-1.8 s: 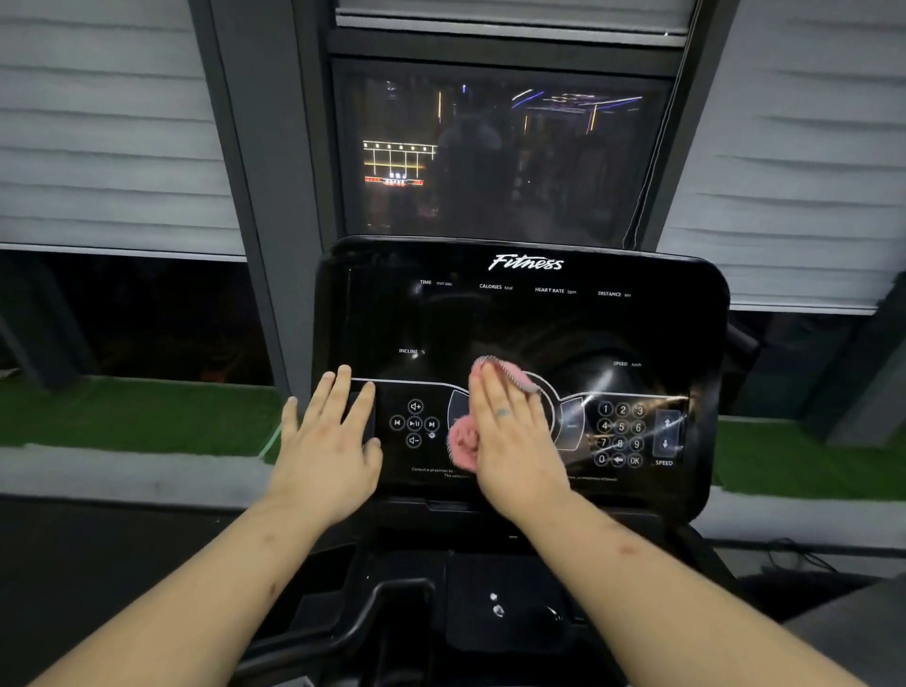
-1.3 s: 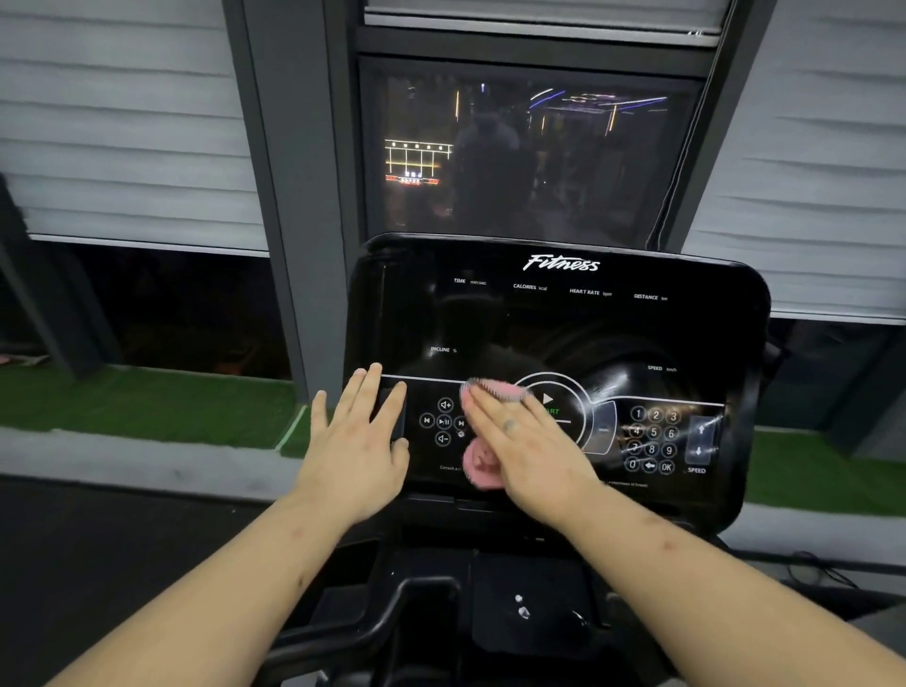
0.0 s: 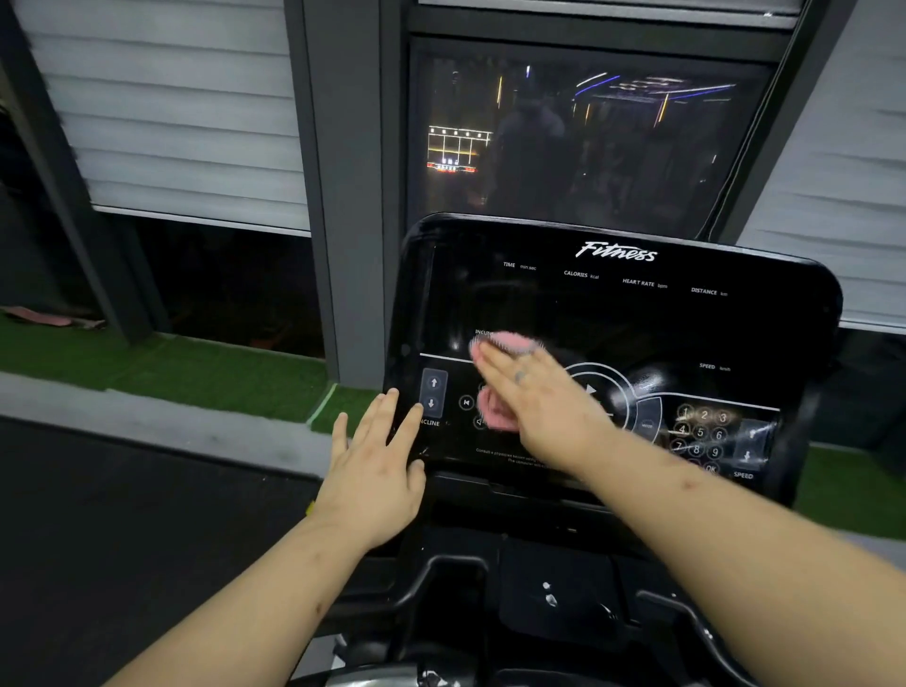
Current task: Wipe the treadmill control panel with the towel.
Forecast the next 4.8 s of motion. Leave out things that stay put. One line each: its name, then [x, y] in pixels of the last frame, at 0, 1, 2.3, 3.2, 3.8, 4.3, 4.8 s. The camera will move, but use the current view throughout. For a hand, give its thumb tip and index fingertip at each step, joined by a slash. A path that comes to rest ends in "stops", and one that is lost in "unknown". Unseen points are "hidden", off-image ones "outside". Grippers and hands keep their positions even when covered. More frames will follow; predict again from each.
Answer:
pink towel: [504, 380] [464, 396] [402, 440] [435, 439] [440, 438] [438, 441] [432, 434]
left hand: [420, 453]/[414, 394] [398, 456]/[394, 397] [373, 463]/[368, 405] [391, 465]/[384, 407] [387, 465]/[379, 408] [399, 450]/[399, 394] [410, 447]/[411, 388]
right hand: [525, 414]/[484, 351] [484, 422]/[443, 376] [406, 482]/[374, 465] [468, 469]/[418, 452] [471, 471]/[430, 460] [473, 475]/[429, 459] [450, 474]/[420, 461]

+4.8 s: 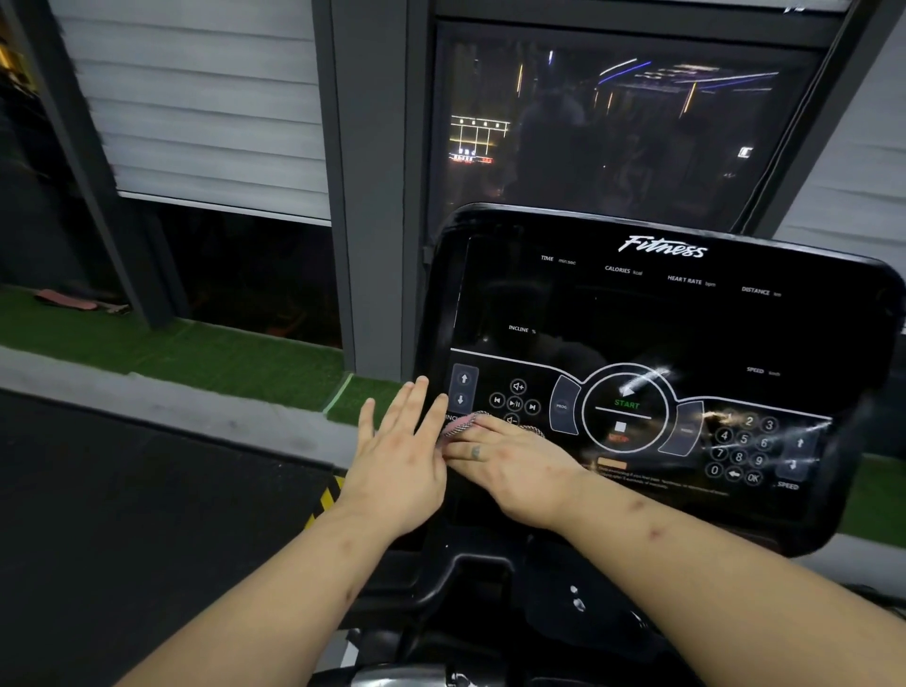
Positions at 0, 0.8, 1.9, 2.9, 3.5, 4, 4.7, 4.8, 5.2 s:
pink towel: [460, 431] [657, 478] [704, 519] [638, 606] [627, 593] [606, 580] [606, 590] [612, 590] [580, 582]
left hand: [439, 444]/[440, 384] [510, 465]/[508, 405] [530, 528]/[541, 469] [543, 535]/[540, 474] [545, 539]/[537, 474] [547, 531]/[536, 473] [552, 537]/[535, 473] [557, 545]/[538, 478] [559, 553]/[541, 488]
right hand: [478, 473]/[446, 458] [704, 524]/[635, 493] [721, 568]/[683, 538] [648, 607]/[631, 573] [636, 596]/[629, 596] [585, 564]/[588, 582] [603, 598]/[589, 596] [615, 600]/[603, 616] [578, 592]/[574, 584]

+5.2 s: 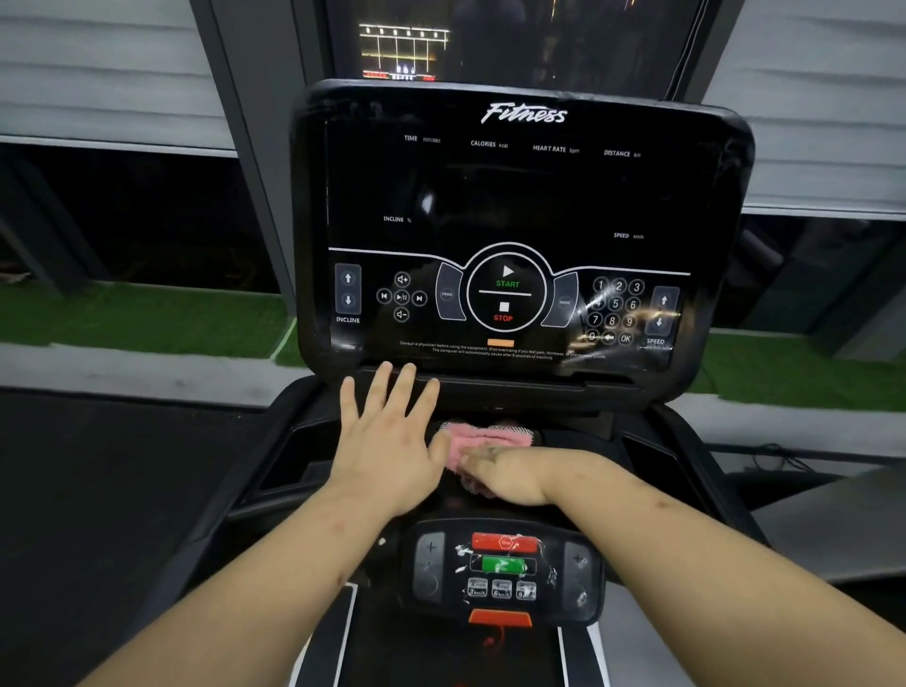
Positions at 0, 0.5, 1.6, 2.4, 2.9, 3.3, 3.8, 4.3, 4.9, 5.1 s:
pink towel: [483, 452] [492, 450] [470, 461] [474, 440] [491, 436] [467, 446] [529, 457] [556, 451] [610, 457] [601, 442]
left hand: [447, 423]/[433, 371] [442, 418]/[432, 371] [434, 408]/[430, 374] [435, 404]/[432, 372] [428, 401]/[430, 372] [430, 401]/[432, 372] [428, 401]/[430, 373] [497, 399]/[490, 362] [581, 429]/[565, 380] [579, 430]/[564, 381]
right hand: [477, 459]/[481, 456] [471, 458]/[477, 467] [466, 465]/[464, 467] [457, 454]/[453, 439] [479, 457]/[470, 431] [450, 474]/[436, 464] [533, 464]/[532, 473] [555, 472]/[544, 445] [589, 482]/[588, 442] [565, 463]/[565, 433]

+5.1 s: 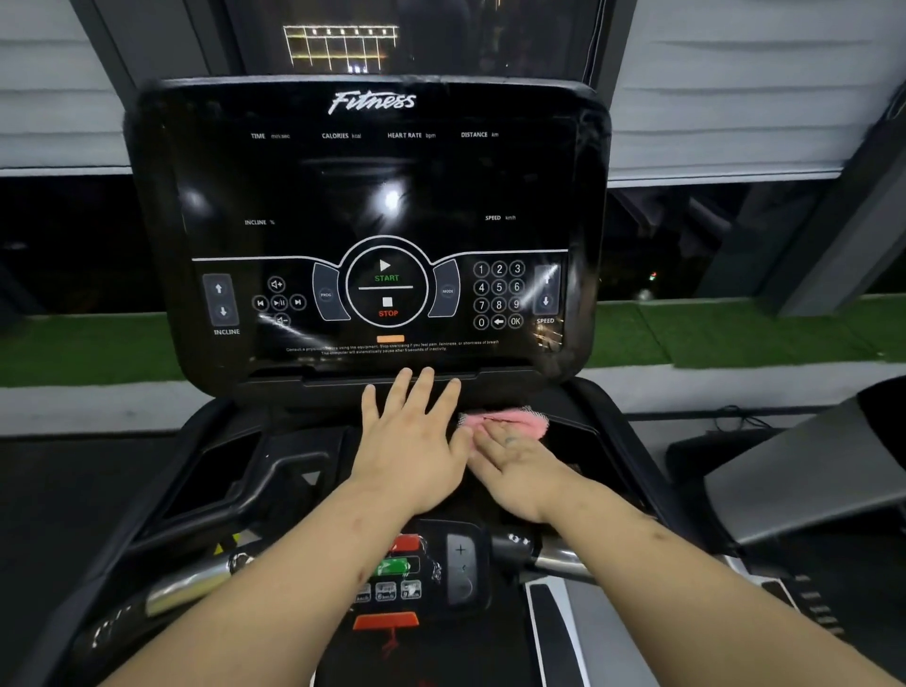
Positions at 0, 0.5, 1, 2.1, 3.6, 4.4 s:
pink towel: [505, 428] [501, 427] [531, 457] [584, 479] [631, 489] [616, 424]
left hand: [465, 420]/[453, 371] [464, 418]/[453, 369] [462, 417]/[452, 371] [552, 425]/[533, 370] [546, 419]/[525, 368] [541, 416]/[520, 368]
right hand: [466, 453]/[474, 422] [458, 456]/[470, 419] [536, 492]/[524, 455] [554, 498]/[551, 462] [620, 512]/[608, 486] [598, 446]/[612, 423]

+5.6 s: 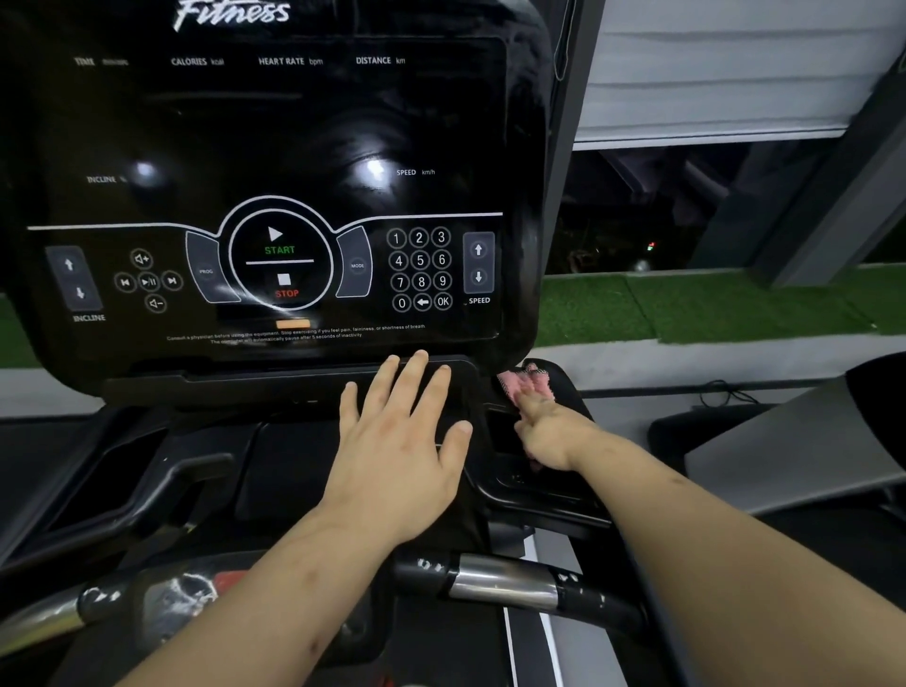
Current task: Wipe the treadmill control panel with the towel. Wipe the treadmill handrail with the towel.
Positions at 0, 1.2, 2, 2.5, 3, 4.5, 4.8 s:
pink towel: [525, 391] [547, 438] [599, 592] [578, 607] [576, 607] [493, 583] [542, 589]
left hand: [462, 421]/[444, 362] [463, 423]/[445, 361] [463, 587]/[459, 489] [459, 608]/[446, 530] [459, 605]/[438, 542] [468, 604]/[431, 581] [469, 607]/[431, 556]
right hand: [525, 423]/[509, 372] [558, 478]/[556, 447] [598, 598]/[578, 560] [526, 647]/[551, 550] [526, 646]/[558, 554] [412, 623]/[444, 530] [512, 654]/[540, 546]

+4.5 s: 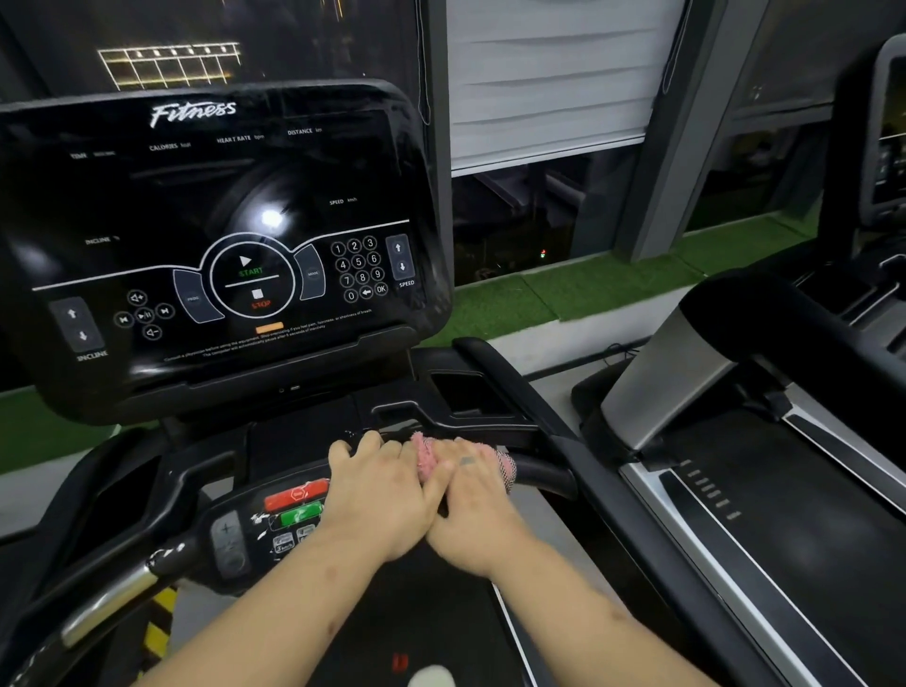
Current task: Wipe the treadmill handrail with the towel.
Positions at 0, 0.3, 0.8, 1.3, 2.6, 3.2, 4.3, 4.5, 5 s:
pink towel: [462, 459] [496, 462] [482, 463] [497, 464] [447, 468] [421, 471] [490, 461] [502, 460] [434, 466]
left hand: [446, 455]/[419, 471] [447, 459]/[415, 457] [440, 455]/[416, 449] [372, 465]/[350, 427] [336, 485]/[316, 436] stops
right hand: [413, 496]/[420, 441] [485, 505]/[489, 439] [449, 518]/[458, 435] [484, 512]/[506, 438] [436, 478]/[454, 438] [383, 494]/[406, 438] [493, 470]/[501, 440] [513, 458]/[515, 439] [397, 472]/[399, 436]

